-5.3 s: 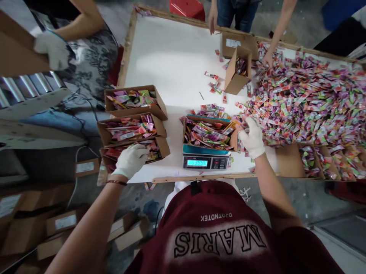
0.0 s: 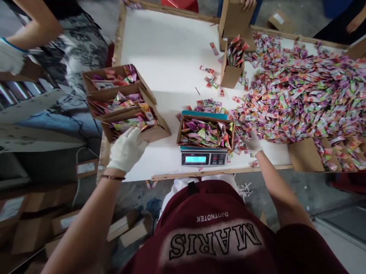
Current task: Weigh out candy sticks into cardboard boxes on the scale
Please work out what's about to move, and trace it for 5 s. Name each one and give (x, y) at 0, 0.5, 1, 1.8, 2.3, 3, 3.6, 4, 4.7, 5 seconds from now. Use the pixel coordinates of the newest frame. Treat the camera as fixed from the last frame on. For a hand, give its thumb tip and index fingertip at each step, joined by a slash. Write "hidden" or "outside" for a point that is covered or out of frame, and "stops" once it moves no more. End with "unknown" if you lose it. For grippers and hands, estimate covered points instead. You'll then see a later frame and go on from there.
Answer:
left hand: (147, 138)/(142, 127) (164, 143)/(164, 138) (198, 136)/(198, 137) (208, 140)/(207, 141) (237, 116)/(240, 110) (144, 152)/(145, 152) (168, 145)/(170, 145) (186, 143)/(189, 140) (160, 147)/(163, 143) (161, 149)/(165, 145)

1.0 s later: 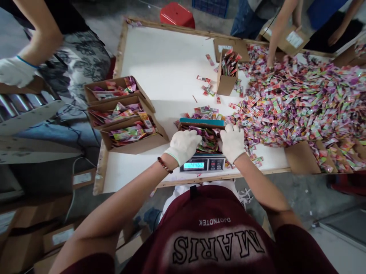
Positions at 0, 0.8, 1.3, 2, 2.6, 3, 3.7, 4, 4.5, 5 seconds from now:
left hand: (195, 142)/(196, 143) (205, 146)/(205, 147) (231, 122)/(233, 117) (143, 159)/(144, 160) (167, 151)/(168, 151) (184, 149)/(187, 147) (158, 154)/(162, 150) (160, 156)/(163, 152) (197, 131)/(200, 130) (161, 151)/(162, 153)
right hand: (220, 139)/(222, 136) (227, 146)/(229, 143) (229, 142)/(229, 145) (212, 136)/(213, 137) (218, 144)/(221, 144) (219, 144)/(220, 143) (228, 141)/(229, 139) (219, 140)/(221, 141) (248, 135)/(246, 136) (203, 137)/(204, 135)

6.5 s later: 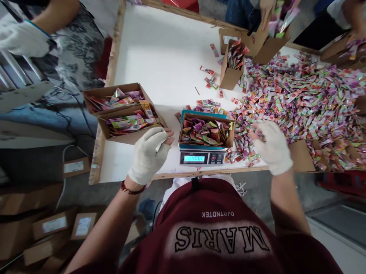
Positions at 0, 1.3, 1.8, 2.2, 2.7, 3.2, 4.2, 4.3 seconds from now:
open cardboard box of candy sticks: (130, 123) (130, 123) (130, 123) (130, 123) (130, 72) (127, 70) stops
open cardboard box of candy sticks: (206, 132) (204, 132) (137, 157) (131, 141) (127, 99) stops
open cardboard box of candy sticks: (306, 156) (303, 154) (258, 123) (209, 125) (207, 125) (210, 126) (212, 125) (212, 125)
handful of candy sticks: hidden hidden hidden hidden hidden hidden (241, 123) (218, 127)
left hand: (172, 139)/(173, 141) (206, 147)/(207, 145) (140, 176)/(147, 174) (138, 154)/(142, 153) (139, 110)/(131, 113) (155, 148)/(152, 144) (175, 156)/(174, 152) (175, 157)/(173, 153)
right hand: (253, 134)/(251, 127) (291, 152)/(294, 155) (257, 143)/(253, 142) (215, 140)/(210, 139) (224, 128)/(221, 123) (231, 123)/(230, 117) (253, 131)/(245, 126) (247, 131)/(240, 123)

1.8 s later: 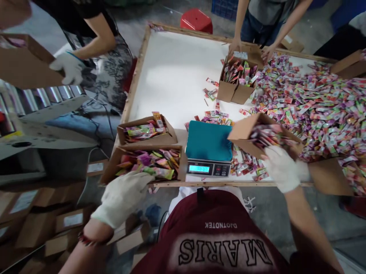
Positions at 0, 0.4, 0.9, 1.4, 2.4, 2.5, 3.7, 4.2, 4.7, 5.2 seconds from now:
open cardboard box of candy sticks: (146, 132) (146, 132) (148, 87) stops
open cardboard box of candy sticks: (146, 165) (144, 149) (144, 111) stops
open cardboard box of candy sticks: (265, 137) (213, 138) (210, 138) (214, 139) (217, 138) (217, 138) (217, 138) (215, 138) (134, 145) (143, 116)
open cardboard box of candy sticks: (229, 79) (229, 79) (229, 79) (229, 79) (229, 79) (229, 79) (229, 79) (229, 79) (226, 76) (256, 111)
open cardboard box of candy sticks: (246, 83) (246, 83) (246, 83) (246, 83) (246, 83) (246, 83) (246, 83) (246, 83) (242, 76) (257, 125)
handful of candy sticks: hidden hidden hidden hidden (247, 137) (223, 139) hidden hidden hidden hidden
left hand: (146, 184)/(153, 182) (149, 161)/(152, 160) (153, 120)/(146, 124) (164, 157)/(162, 152) (181, 166)/(180, 161) (181, 167)/(180, 162) (219, 145)/(222, 141) (220, 151)/(223, 145) (141, 161)/(152, 159) (148, 126)/(153, 129)
right hand: (265, 158)/(260, 157) (220, 152)/(216, 151) (228, 141)/(226, 136) (236, 136)/(236, 130) (260, 145)/(251, 140) (253, 144)/(246, 136) (267, 128)/(265, 128) (237, 103)/(235, 101) (239, 88)/(241, 88) (273, 119)/(267, 117)

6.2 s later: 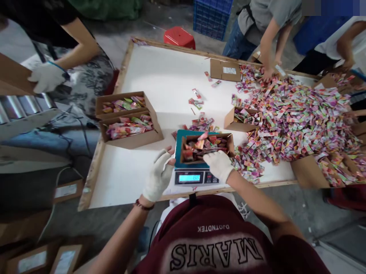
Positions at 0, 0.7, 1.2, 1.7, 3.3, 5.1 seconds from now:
open cardboard box of candy sticks: (206, 148) (200, 155) (199, 154) (204, 152) (119, 143) (121, 143)
left hand: (173, 161)/(175, 153) (183, 156)/(180, 144) (186, 162)/(185, 159) (212, 154)/(212, 156) (138, 153)/(137, 146) unknown
right hand: (211, 159)/(208, 161) (201, 144)/(196, 128) (204, 147)/(194, 140) (234, 142)/(230, 143) (225, 154)/(221, 148) (202, 158)/(195, 151)

